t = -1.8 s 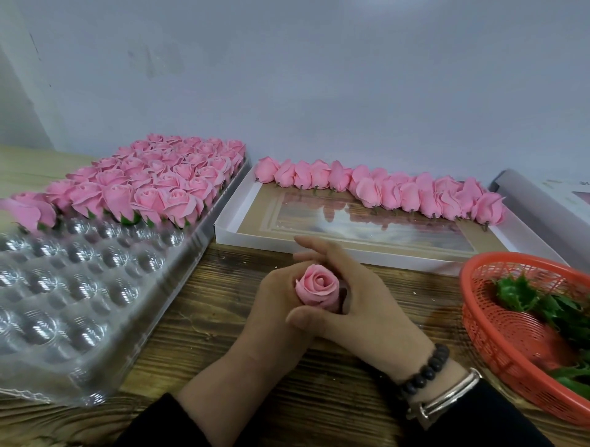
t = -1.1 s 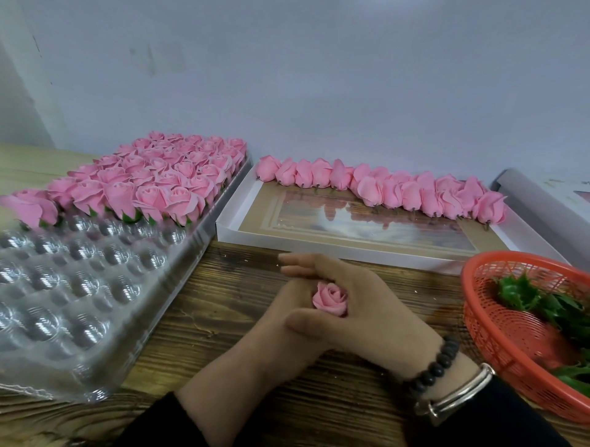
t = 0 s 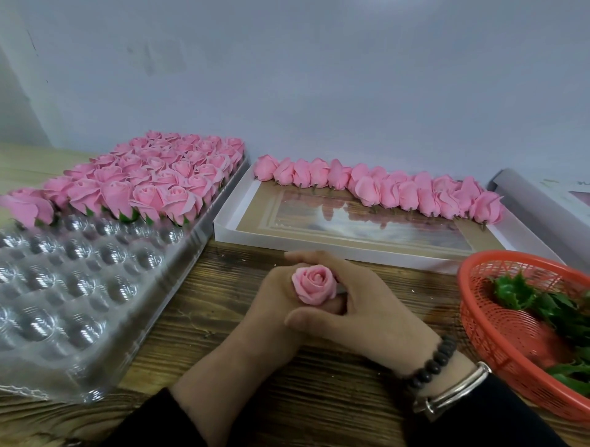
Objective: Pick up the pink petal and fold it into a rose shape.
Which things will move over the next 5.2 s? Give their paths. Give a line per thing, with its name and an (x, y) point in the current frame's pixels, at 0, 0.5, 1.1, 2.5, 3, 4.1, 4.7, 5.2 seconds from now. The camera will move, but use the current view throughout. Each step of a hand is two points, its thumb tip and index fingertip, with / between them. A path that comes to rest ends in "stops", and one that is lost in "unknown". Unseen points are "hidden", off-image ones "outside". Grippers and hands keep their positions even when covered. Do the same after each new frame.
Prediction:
pink artificial rose: (314, 285) (333, 291) (328, 288) (339, 288) (330, 292) (332, 297) (319, 282) (331, 301)
left hand: (349, 300)/(355, 297) (335, 291)/(350, 270) (356, 295)/(368, 292) (347, 289)/(367, 295) (359, 314)/(358, 329) (355, 330)/(350, 342) (358, 293)/(358, 278) (353, 338)/(352, 348)
right hand: (280, 326)/(276, 256) (294, 265)/(273, 267) (291, 315)/(281, 255) (302, 257)/(277, 259) (282, 300)/(274, 275) (285, 286)/(265, 284) (283, 300)/(291, 223) (287, 292)/(260, 281)

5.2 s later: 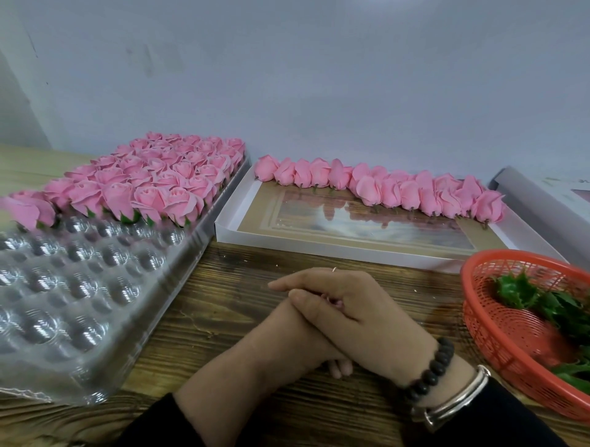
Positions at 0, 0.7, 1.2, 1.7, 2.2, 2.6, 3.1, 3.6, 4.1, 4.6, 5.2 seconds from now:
pink artificial rose: (334, 301) (337, 283) (318, 281) (337, 282) (325, 287) (341, 289) (336, 295) (311, 287) (321, 286) (338, 267) (323, 290)
left hand: (356, 338)/(355, 349) (350, 288)/(367, 277) (351, 287)/(357, 288) (345, 286)/(365, 283) (354, 301)/(368, 299) (345, 289)/(362, 292) (370, 318)/(379, 301) (341, 312)/(348, 294) (344, 320)/(342, 260) (335, 283)/(336, 270) (351, 322)/(343, 288)
right hand: (289, 293)/(262, 282) (295, 267)/(275, 256) (276, 305)/(288, 232) (302, 262)/(279, 256) (283, 305)/(276, 242) (298, 261)/(277, 258) (296, 281)/(272, 259) (299, 303)/(280, 272) (310, 300)/(296, 282) (333, 284)/(322, 244) (310, 303)/(301, 294)

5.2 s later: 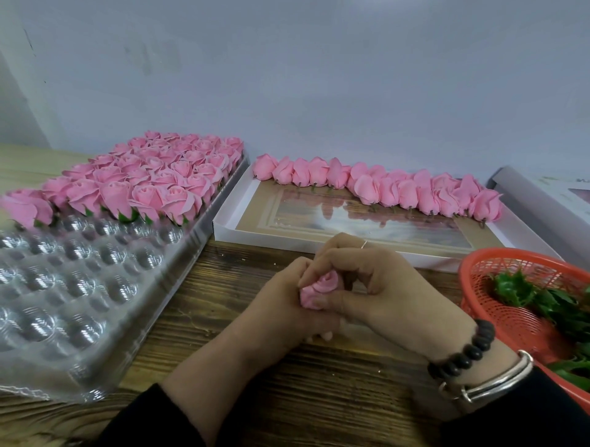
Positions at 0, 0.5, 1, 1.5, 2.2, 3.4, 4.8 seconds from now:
pink artificial rose: (320, 288) (327, 283) (323, 293) (312, 297) (317, 306) (331, 280) (309, 288)
left hand: (348, 320)/(341, 286) (327, 287)/(349, 282) (345, 299)/(353, 298) (332, 279)/(340, 290) (345, 279)/(349, 287) (352, 308)/(366, 299) (336, 324)/(339, 302)
right hand: (307, 301)/(299, 292) (288, 263)/(276, 236) (274, 292)/(259, 250) (301, 252)/(273, 253) (303, 255)/(275, 252) (294, 274)/(271, 261) (296, 305)/(281, 286)

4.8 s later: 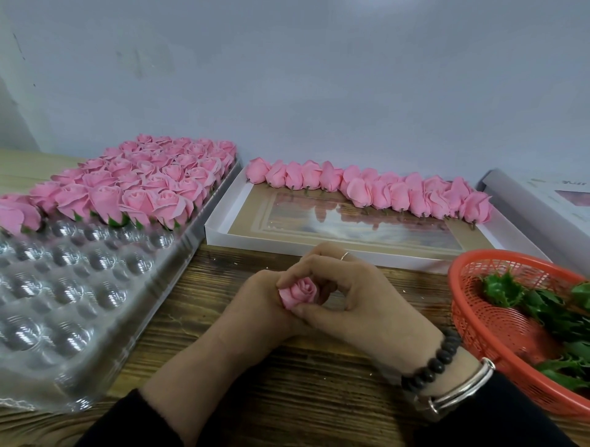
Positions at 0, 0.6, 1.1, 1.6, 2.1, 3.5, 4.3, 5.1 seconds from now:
pink artificial rose: (300, 292) (311, 288) (318, 276) (307, 263) (296, 255) (302, 266) (305, 269) (305, 274)
left hand: (328, 328)/(330, 305) (338, 332)/(328, 241) (332, 294)/(312, 271) (324, 280)/(294, 244) (304, 272)/(289, 240) (310, 277)/(297, 250) (311, 283)/(302, 248) (325, 301)/(311, 257)
right hand: (287, 309)/(272, 291) (307, 304)/(294, 285) (310, 286)/(305, 268) (339, 234)/(329, 228) (308, 277)/(312, 265) (327, 289)/(312, 270) (325, 276)/(316, 274) (308, 285)/(305, 249)

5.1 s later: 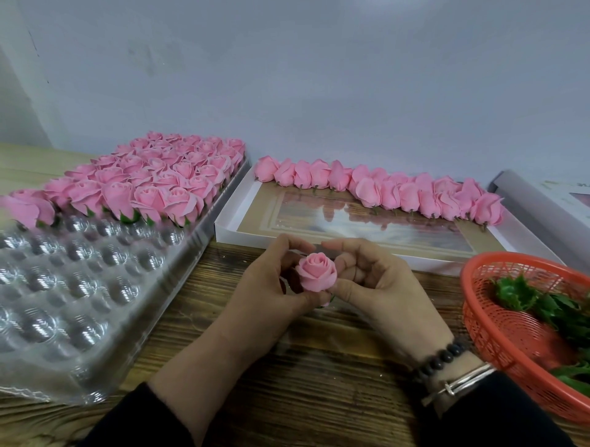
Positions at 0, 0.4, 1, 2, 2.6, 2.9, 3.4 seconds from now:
pink artificial rose: (316, 273) (310, 276) (310, 266) (107, 120) (46, 203) (74, 210) (73, 210)
left hand: (336, 300)/(322, 256) (334, 298)/(329, 263) (335, 290)/(311, 242) (144, 140)/(111, 87) (71, 221)/(48, 198) (94, 222)/(73, 208) (88, 231)/(64, 206)
right hand: (318, 284)/(316, 248) (314, 287)/(327, 268) (336, 254)/(324, 268) (327, 262)/(318, 284) (319, 274)/(316, 287) (318, 277)/(315, 290) (316, 281)/(315, 293)

